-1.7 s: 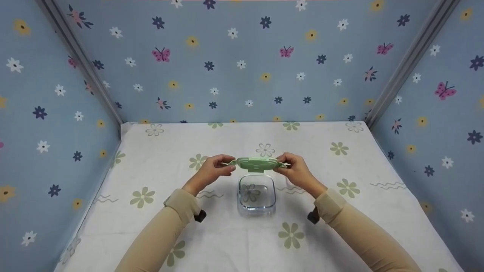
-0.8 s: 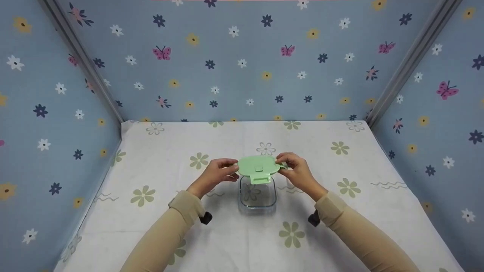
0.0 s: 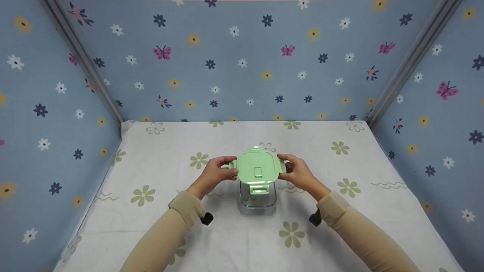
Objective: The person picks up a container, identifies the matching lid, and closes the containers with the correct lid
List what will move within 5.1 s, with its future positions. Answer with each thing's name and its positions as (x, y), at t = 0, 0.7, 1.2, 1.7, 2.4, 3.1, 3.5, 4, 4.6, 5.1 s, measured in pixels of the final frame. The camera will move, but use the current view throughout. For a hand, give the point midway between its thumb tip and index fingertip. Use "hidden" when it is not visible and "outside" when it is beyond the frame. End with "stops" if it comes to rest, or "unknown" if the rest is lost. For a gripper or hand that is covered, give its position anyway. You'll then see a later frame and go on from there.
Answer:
green plastic lid with latches: (258, 167) (258, 177) (258, 182) (258, 186) stops
left hand: (233, 162) (236, 168) (235, 175) (235, 179) (235, 183) (237, 174) stops
right hand: (270, 162) (269, 167) (269, 173) (269, 176) (269, 180) (267, 175) stops

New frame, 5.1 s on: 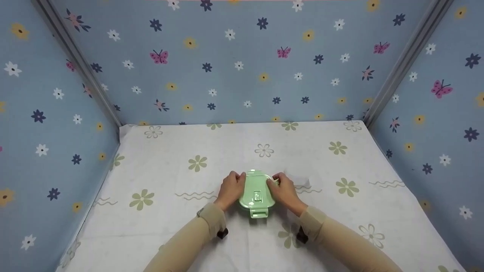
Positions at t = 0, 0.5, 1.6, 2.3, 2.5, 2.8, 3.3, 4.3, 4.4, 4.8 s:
right hand: (264, 176) (266, 181) (269, 185) (268, 186) (268, 185) (268, 185) (267, 186) (265, 182) (264, 180) (259, 180)

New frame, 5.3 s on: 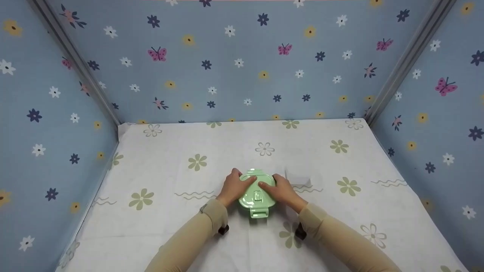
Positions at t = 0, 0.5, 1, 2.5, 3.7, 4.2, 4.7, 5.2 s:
left hand: (244, 174) (243, 174) (241, 178) (235, 188) stops

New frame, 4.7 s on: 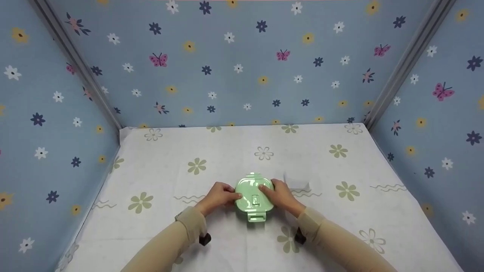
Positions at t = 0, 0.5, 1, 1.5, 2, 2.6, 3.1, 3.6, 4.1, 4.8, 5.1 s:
left hand: (235, 192) (234, 191) (235, 190) (237, 192) (237, 193) (233, 188) (230, 184) (229, 180) (228, 175) stops
right hand: (257, 183) (258, 181) (258, 182) (257, 180) (257, 180) (258, 178) (260, 177) (263, 179) (262, 185) (261, 192) (262, 191)

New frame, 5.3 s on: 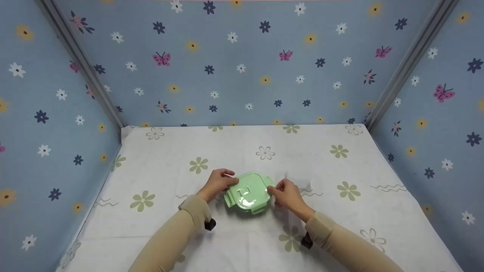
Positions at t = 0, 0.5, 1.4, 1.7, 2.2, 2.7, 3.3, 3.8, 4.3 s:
left hand: (232, 174) (227, 178) (230, 186) (230, 187) (230, 187) (232, 184) (235, 185) (236, 185) (236, 181)
right hand: (267, 186) (264, 177) (256, 175) (256, 175) (256, 176) (260, 177) (263, 181) stops

